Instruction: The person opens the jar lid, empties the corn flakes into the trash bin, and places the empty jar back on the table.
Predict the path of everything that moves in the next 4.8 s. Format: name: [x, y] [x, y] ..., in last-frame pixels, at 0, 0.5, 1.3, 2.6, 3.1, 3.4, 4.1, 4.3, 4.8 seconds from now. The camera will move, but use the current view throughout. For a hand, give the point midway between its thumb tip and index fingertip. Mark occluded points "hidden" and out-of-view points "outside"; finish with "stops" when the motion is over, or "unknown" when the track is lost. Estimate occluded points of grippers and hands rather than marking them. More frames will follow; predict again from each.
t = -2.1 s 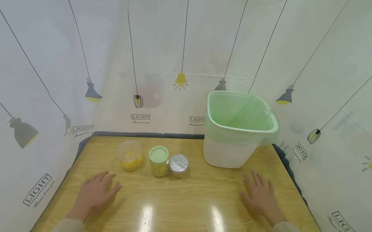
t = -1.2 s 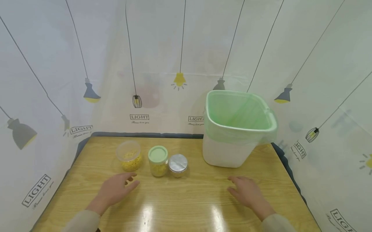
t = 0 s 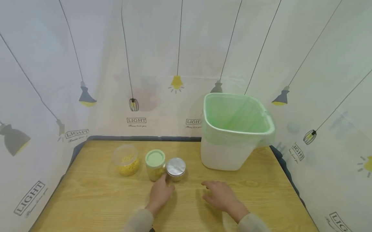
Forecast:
small clear jar: [176, 173] [176, 173] [178, 174] [182, 186] stops
silver metal jar lid: [176, 166] [176, 166] [178, 167] [185, 179] [185, 179] [185, 180] [185, 181] [185, 179] [184, 183]
left hand: [172, 176] [175, 170] [179, 168] [185, 178] stops
right hand: [202, 186] [201, 185] [200, 184] [183, 176] [183, 176] [184, 178] [183, 177] [183, 176] [182, 180]

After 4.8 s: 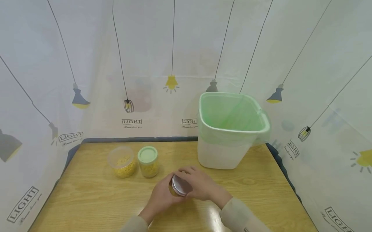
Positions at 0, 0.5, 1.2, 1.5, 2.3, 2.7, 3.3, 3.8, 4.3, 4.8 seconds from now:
right hand: [179, 180] [178, 177] [178, 172] [177, 175] [177, 174] [177, 180] [177, 175] [177, 175] [177, 177] [177, 182]

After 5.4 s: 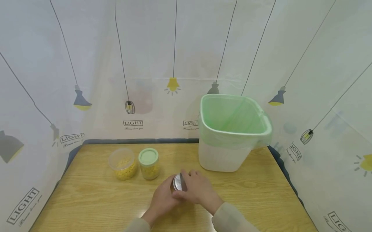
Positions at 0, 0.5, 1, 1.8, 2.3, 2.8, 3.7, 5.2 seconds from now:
small clear jar: [179, 188] [178, 189] [177, 188] [177, 187] [172, 188] [170, 189] [172, 188] [176, 179]
silver metal jar lid: [181, 183] [181, 185] [182, 180] [191, 169] [184, 162] [180, 161] [180, 164] [183, 165]
left hand: [183, 181] [183, 181] [182, 182] [179, 183] [175, 184] [173, 184] [174, 184] [180, 176]
right hand: [178, 178] [178, 183] [181, 178] [190, 165] [184, 158] [180, 158] [181, 160] [215, 138]

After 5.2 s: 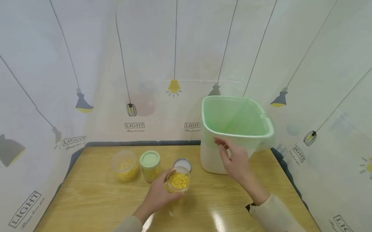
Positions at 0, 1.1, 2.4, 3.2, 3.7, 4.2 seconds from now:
small clear jar: [178, 181] [184, 154] [195, 114] [201, 114] stops
white trash bin with green liner: [234, 135] [232, 136] [228, 142] stops
left hand: [181, 178] [186, 151] [195, 112] [200, 112] stops
right hand: [217, 140] [265, 123] [263, 126] [259, 133] [256, 138] [257, 139]

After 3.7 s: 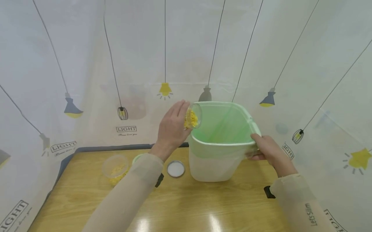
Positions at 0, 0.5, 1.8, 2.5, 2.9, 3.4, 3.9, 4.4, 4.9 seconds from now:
small clear jar: [192, 116] [194, 116] [197, 110] [198, 111] [199, 112] [199, 113] stops
left hand: [191, 114] [192, 112] [195, 105] [196, 105] [197, 106] [198, 107] [199, 108] [200, 108] [203, 109]

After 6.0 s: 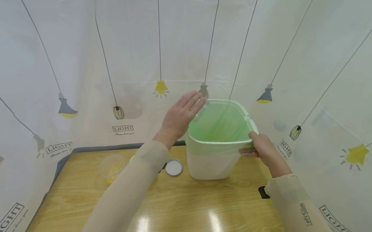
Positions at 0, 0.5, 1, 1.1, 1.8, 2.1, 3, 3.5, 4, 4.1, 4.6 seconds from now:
small clear jar: [196, 110] [195, 110] [190, 108] [186, 108] [168, 119] [162, 131] [168, 170] [171, 180] [173, 182] stops
left hand: [196, 102] [196, 103] [188, 107] [186, 107] [169, 119] [165, 130] [168, 166] [172, 177] stops

